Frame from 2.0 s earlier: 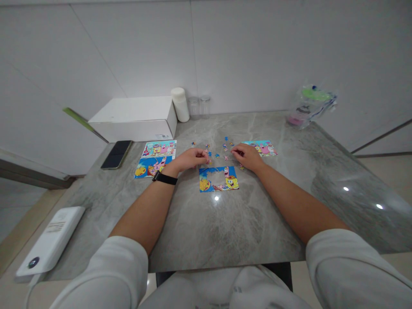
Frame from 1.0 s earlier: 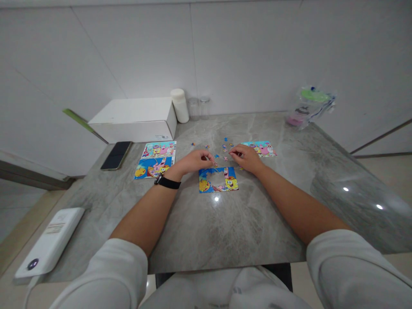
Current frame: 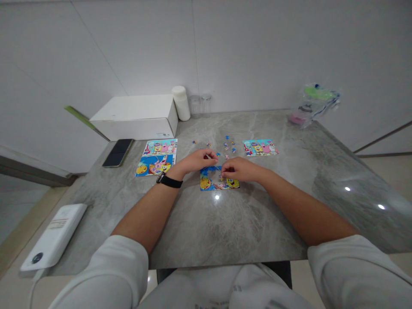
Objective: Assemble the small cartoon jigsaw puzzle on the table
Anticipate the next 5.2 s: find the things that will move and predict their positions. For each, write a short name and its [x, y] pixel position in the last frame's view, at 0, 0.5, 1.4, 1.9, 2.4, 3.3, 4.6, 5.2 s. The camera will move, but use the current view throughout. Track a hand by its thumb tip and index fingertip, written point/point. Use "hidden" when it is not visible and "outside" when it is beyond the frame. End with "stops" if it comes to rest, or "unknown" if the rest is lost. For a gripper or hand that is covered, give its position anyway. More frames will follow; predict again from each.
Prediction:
left hand: [218, 163]/[216, 162] [217, 163]/[216, 162] [193, 144]/[194, 142] [192, 147]/[195, 143] [202, 152]/[203, 149] [199, 150]/[201, 148] [198, 148]/[201, 146] [190, 148]/[194, 140]
right hand: [223, 175]/[223, 178] [221, 177]/[222, 180] [220, 180]/[219, 178] [221, 178]/[219, 175] [237, 147]/[234, 145] [227, 158]/[225, 156] [240, 147]/[238, 146] [237, 155]/[233, 154]

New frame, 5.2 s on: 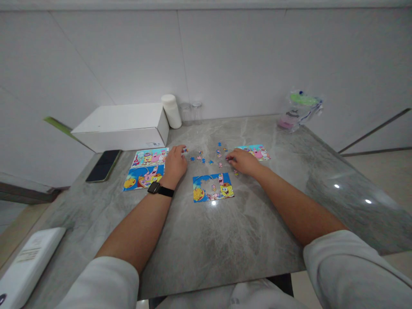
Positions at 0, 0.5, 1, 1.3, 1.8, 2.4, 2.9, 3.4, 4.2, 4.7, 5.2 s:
multicolored jigsaw piece: [185, 149] [185, 150] [184, 155] [185, 156] [188, 157] [212, 161] [207, 185] [205, 192] [206, 192] hidden hidden
left hand: [182, 157]/[186, 148] [180, 157]/[184, 147] [182, 157]/[184, 147] [184, 158]/[185, 156] [187, 160]/[187, 159] [210, 162]/[212, 158] [190, 186]/[194, 184] [202, 199]/[203, 195] [203, 201]/[206, 197] [203, 201]/[208, 195] [197, 194]/[199, 183]
right hand: [230, 162]/[226, 160] [230, 159]/[227, 158] [230, 158]/[226, 157] [229, 158]/[226, 158] [229, 158]/[225, 158] [213, 164]/[212, 156] [210, 184]/[207, 185] [210, 191]/[207, 194] [210, 191]/[207, 194] [224, 170]/[220, 170] [231, 188]/[224, 183]

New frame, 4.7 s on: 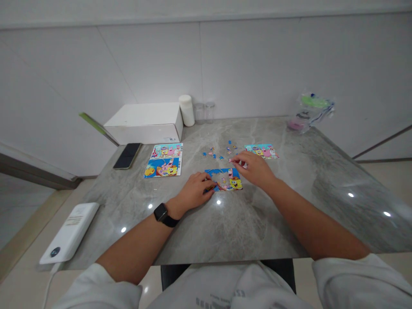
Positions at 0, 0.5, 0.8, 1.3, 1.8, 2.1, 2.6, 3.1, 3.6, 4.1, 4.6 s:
blue jigsaw piece: [204, 154] [204, 154] [204, 154] [204, 154] [204, 154] [204, 154] [204, 154] [204, 154] [205, 154] [210, 157] [214, 173]
left hand: [214, 191]/[219, 186] [209, 185]/[210, 175] [209, 186]/[210, 175] [207, 178]/[208, 172] [201, 172]/[202, 169] [200, 173]/[203, 169] [200, 173]/[204, 169] [202, 175]/[204, 169] [202, 174]/[204, 167] [202, 175]/[204, 169] [208, 183]/[208, 180]
right hand: [234, 164]/[231, 164] [239, 181]/[234, 176] [237, 184]/[232, 177] [238, 177]/[233, 173] [249, 165]/[245, 163] [248, 165]/[243, 164] [246, 166]/[243, 165] [237, 154]/[233, 153] [206, 153]/[205, 152] [213, 157]/[211, 157] [217, 173]/[214, 173]

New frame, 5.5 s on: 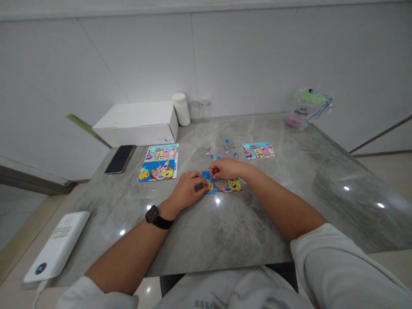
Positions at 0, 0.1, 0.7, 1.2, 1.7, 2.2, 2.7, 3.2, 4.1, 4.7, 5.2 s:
blue jigsaw piece: [212, 176] [212, 176] [208, 175] [207, 175] [210, 171] [211, 167] [211, 163] stops
left hand: [208, 188]/[208, 187] [207, 188]/[208, 186] [206, 182]/[206, 182] stops
right hand: [215, 178]/[212, 178] [215, 178]/[213, 178] [211, 177]/[207, 177] [211, 178]/[207, 177] [217, 174]/[209, 176] [224, 157]/[222, 156] [212, 163]/[213, 163] [236, 137]/[233, 135] [231, 153]/[229, 153] stops

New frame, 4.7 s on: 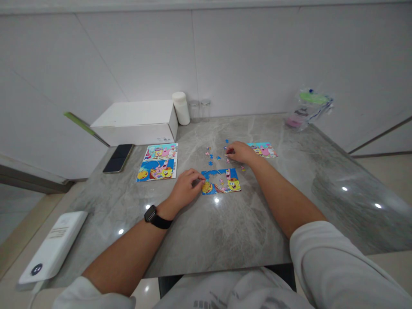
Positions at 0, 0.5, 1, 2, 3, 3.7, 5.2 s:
pink patterned jigsaw piece: [227, 154] [227, 153] [225, 148] [224, 152] [223, 182] stops
left hand: [203, 181]/[205, 181] [203, 181]/[205, 182] [203, 181]/[206, 182] [204, 182]/[206, 182] [216, 206]/[222, 196] [218, 210]/[224, 196] [218, 211]/[226, 195]
right hand: [228, 156]/[227, 154] [228, 155]/[227, 154] [225, 151]/[224, 150] [221, 156]/[225, 152] [225, 183]/[223, 184] [225, 184]/[222, 184] [223, 179]/[220, 180]

